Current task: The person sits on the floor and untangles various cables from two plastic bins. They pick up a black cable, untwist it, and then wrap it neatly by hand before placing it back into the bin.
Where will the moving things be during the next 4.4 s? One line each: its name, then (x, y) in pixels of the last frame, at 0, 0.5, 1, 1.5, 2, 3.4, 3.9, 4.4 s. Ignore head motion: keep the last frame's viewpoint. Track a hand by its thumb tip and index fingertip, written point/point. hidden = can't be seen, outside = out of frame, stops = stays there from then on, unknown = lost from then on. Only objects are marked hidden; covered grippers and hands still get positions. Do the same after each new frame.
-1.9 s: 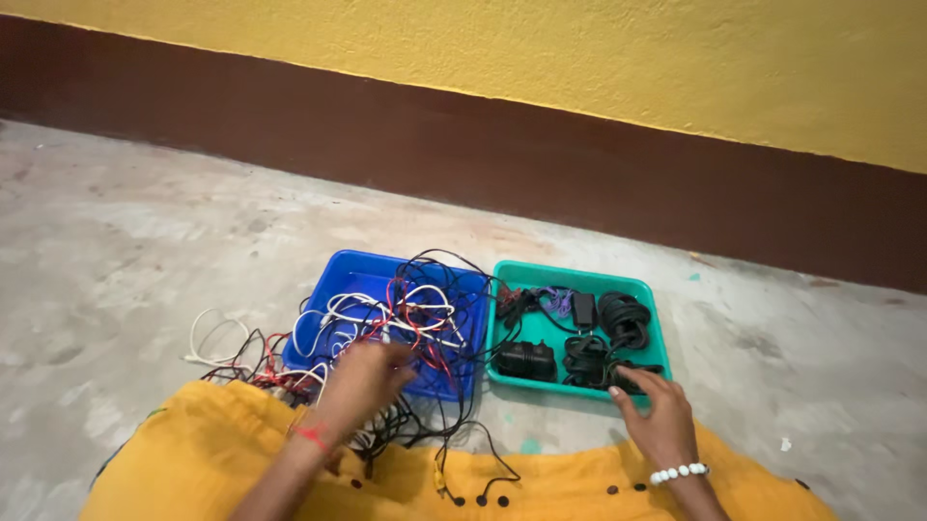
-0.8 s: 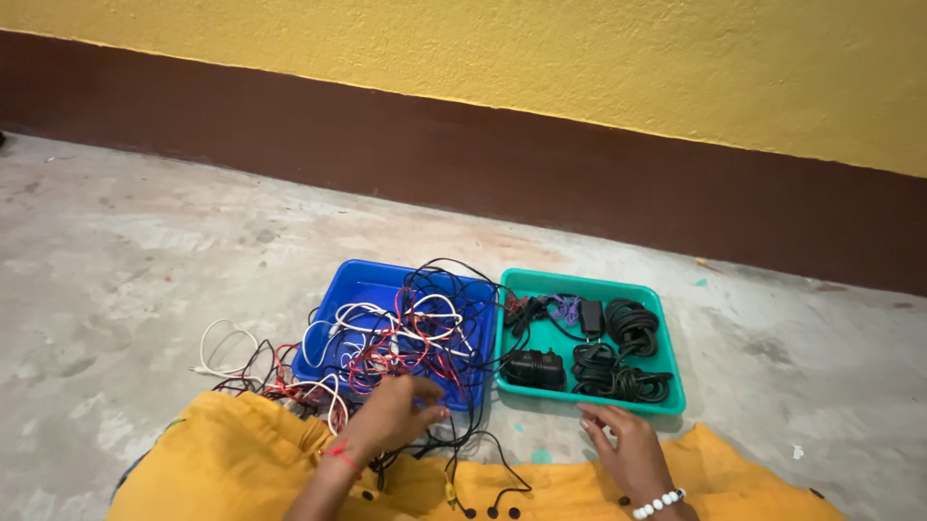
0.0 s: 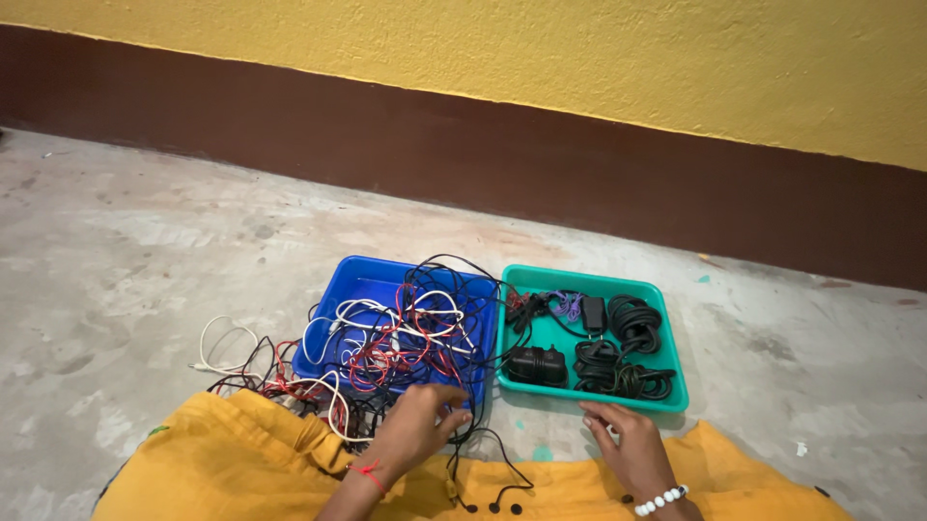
black cable with yellow plug: (472, 433) (472, 433) (475, 431) (530, 438) (519, 448) (621, 374) (568, 406) (540, 438)
left hand: (466, 417)/(464, 401) (429, 388)/(445, 377) (458, 471)/(437, 449) (513, 469)/(514, 464) (534, 469)/(515, 451) (424, 373)/(422, 378) (451, 417)/(480, 391) (493, 433)/(474, 423)
right hand: (587, 419)/(583, 403) (586, 419)/(583, 405) (585, 424)/(581, 409) (520, 477)/(508, 473) (533, 463)/(525, 475) (720, 384)/(711, 368) (626, 391)/(610, 383) (565, 433)/(554, 440)

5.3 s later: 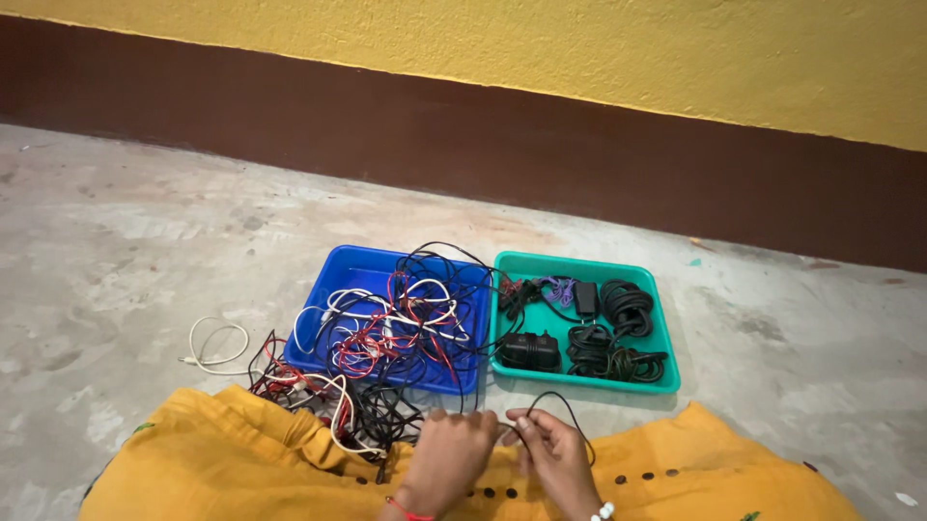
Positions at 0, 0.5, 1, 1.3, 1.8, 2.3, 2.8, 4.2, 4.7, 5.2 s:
black cable with yellow plug: (542, 399) (615, 392) (553, 401) (543, 423) (640, 372) (532, 445) (517, 447) (515, 461) (518, 453) (538, 440)
left hand: (484, 433)/(480, 430) (460, 394)/(438, 397) (521, 457)/(525, 436) (517, 440)/(480, 437) (488, 396)/(459, 405) (484, 491)/(485, 493) (503, 417)/(489, 405) (500, 427)/(514, 412) (514, 436)/(526, 410) (532, 464)/(538, 427)
right hand: (521, 423)/(508, 419) (696, 360)/(685, 356) (539, 418)/(528, 420) (543, 441)/(534, 446) (707, 355)/(697, 358) (558, 423)/(537, 434) (524, 437)/(521, 427) (536, 431)/(522, 433) (576, 418)/(544, 398) (596, 388)/(579, 366)

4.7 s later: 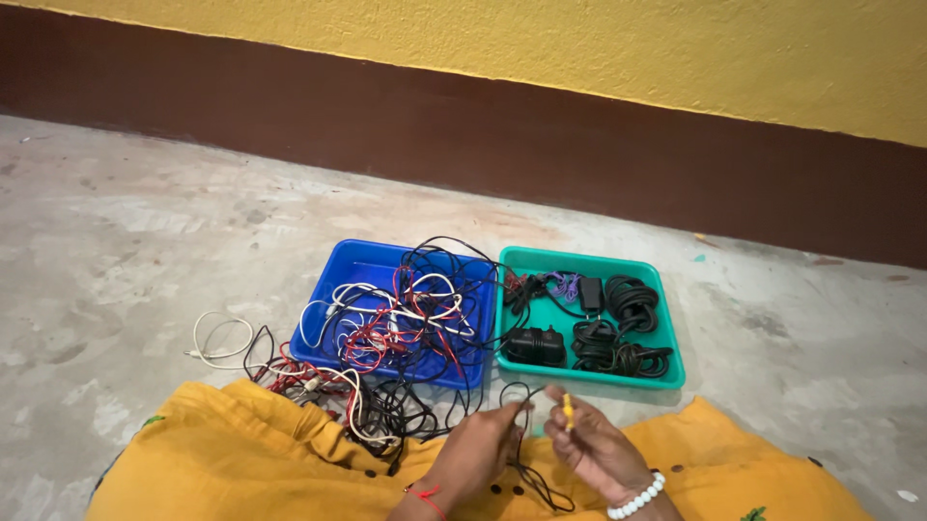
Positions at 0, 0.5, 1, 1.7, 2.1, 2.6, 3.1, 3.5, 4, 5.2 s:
black cable with yellow plug: (521, 449) (541, 436) (552, 434) (515, 417) (508, 412) (508, 415) (524, 417) (530, 412) (574, 395) (513, 405)
left hand: (518, 432)/(529, 406) (535, 460)/(541, 423) (536, 455)/(534, 447) (489, 417)/(501, 405) (479, 405)/(492, 386) (496, 398)/(479, 391) (466, 394)/(483, 373) (474, 405)/(491, 395) (511, 451)/(514, 448) (476, 387)/(479, 376)
right hand: (579, 414)/(547, 395) (599, 384)/(582, 362) (584, 388)/(582, 362) (537, 410)/(528, 389) (530, 422)/(514, 403) (523, 444)/(503, 432) (546, 429)/(514, 413) (557, 409)/(527, 391) (599, 382)/(587, 360) (529, 423)/(513, 398)

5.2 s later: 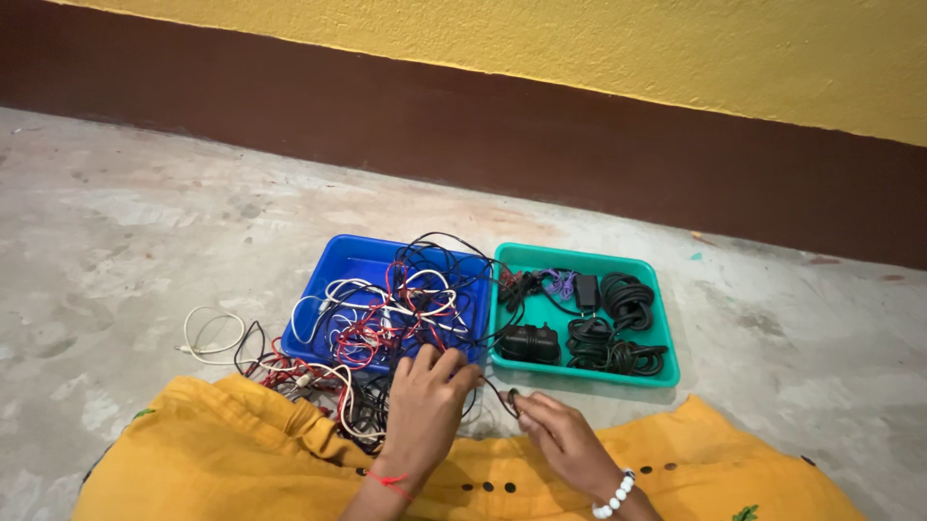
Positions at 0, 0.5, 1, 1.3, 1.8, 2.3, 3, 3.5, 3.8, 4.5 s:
black cable with yellow plug: (510, 402) (517, 449) (568, 401) (586, 372) (625, 374) (571, 378) (524, 438) (529, 435) (531, 428) (534, 424)
left hand: (473, 384)/(476, 373) (456, 380)/(465, 369) (480, 402)/(471, 403) (503, 441)/(493, 441) (456, 436)/(447, 425) (499, 417)/(492, 391) (530, 425)/(533, 410) (529, 428)/(538, 401) (528, 412)/(537, 391) (524, 414)/(527, 401)
right hand: (525, 420)/(509, 395) (529, 453)/(505, 455) (603, 402)/(580, 390) (623, 370)/(602, 349) (657, 364)/(643, 348) (591, 380)/(573, 360) (545, 432)/(523, 436) (554, 426)/(523, 420) (556, 417)/(530, 414) (559, 413)/(529, 404)

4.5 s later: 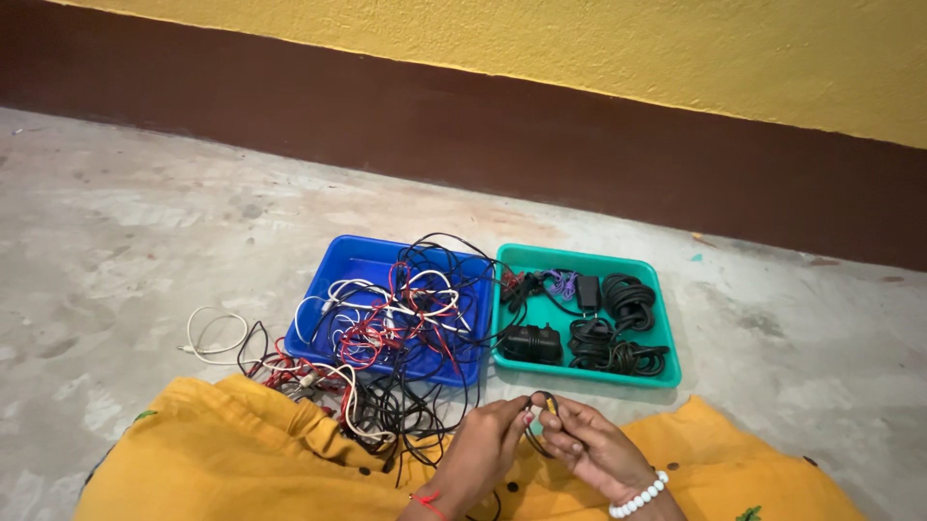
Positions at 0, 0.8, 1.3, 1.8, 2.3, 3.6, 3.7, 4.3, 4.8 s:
black cable with yellow plug: (537, 424) (539, 409) (546, 402) (542, 407) (538, 406) (525, 404) (521, 406) (619, 399) (693, 364)
left hand: (528, 414)/(531, 401) (539, 445)/(529, 398) (547, 449)/(540, 412) (537, 450)/(533, 428) (532, 453)/(526, 436) (505, 409)/(488, 407) (506, 404)/(486, 402) (466, 373)/(464, 364) (469, 385)/(454, 387)
right hand: (563, 414)/(533, 404) (559, 407)/(533, 386) (561, 402)/(542, 375) (551, 408)/(535, 383) (544, 414)/(526, 392) (529, 421)/(511, 394) (527, 425)/(509, 397) (649, 405)/(629, 387) (733, 358)/(722, 344)

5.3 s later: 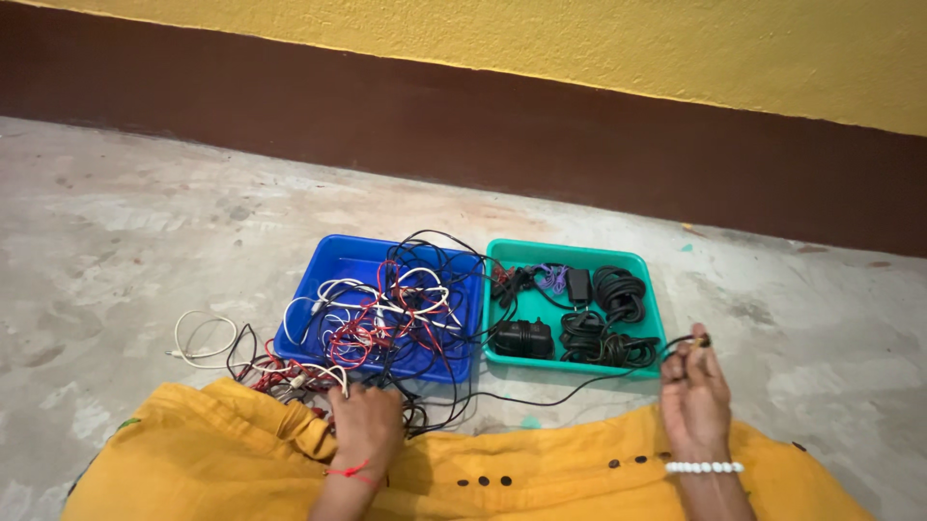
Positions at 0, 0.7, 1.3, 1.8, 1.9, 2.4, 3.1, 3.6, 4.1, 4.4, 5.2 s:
black cable with yellow plug: (678, 349) (642, 352) (583, 378) (537, 438) (539, 438) (547, 434) (538, 416) (543, 398) (555, 396) (534, 402) (533, 430)
left hand: (382, 414)/(385, 414) (414, 334)/(437, 335) (449, 391)/(421, 343) (533, 452)/(544, 423) (535, 448)/(541, 421) (539, 431)/(546, 411) (526, 412)/(517, 415) (540, 432)/(531, 446) (565, 486)/(546, 483) (542, 451)/(525, 447) (521, 408)/(525, 399)
right hand: (700, 348)/(696, 327) (656, 353)/(645, 328) (602, 373)/(579, 353) (545, 449)/(534, 462) (548, 450)/(531, 458) (573, 430)/(543, 431) (557, 416)/(523, 401) (560, 400)/(532, 377) (551, 400)/(540, 389) (535, 418)/(529, 401) (545, 433)/(522, 437)

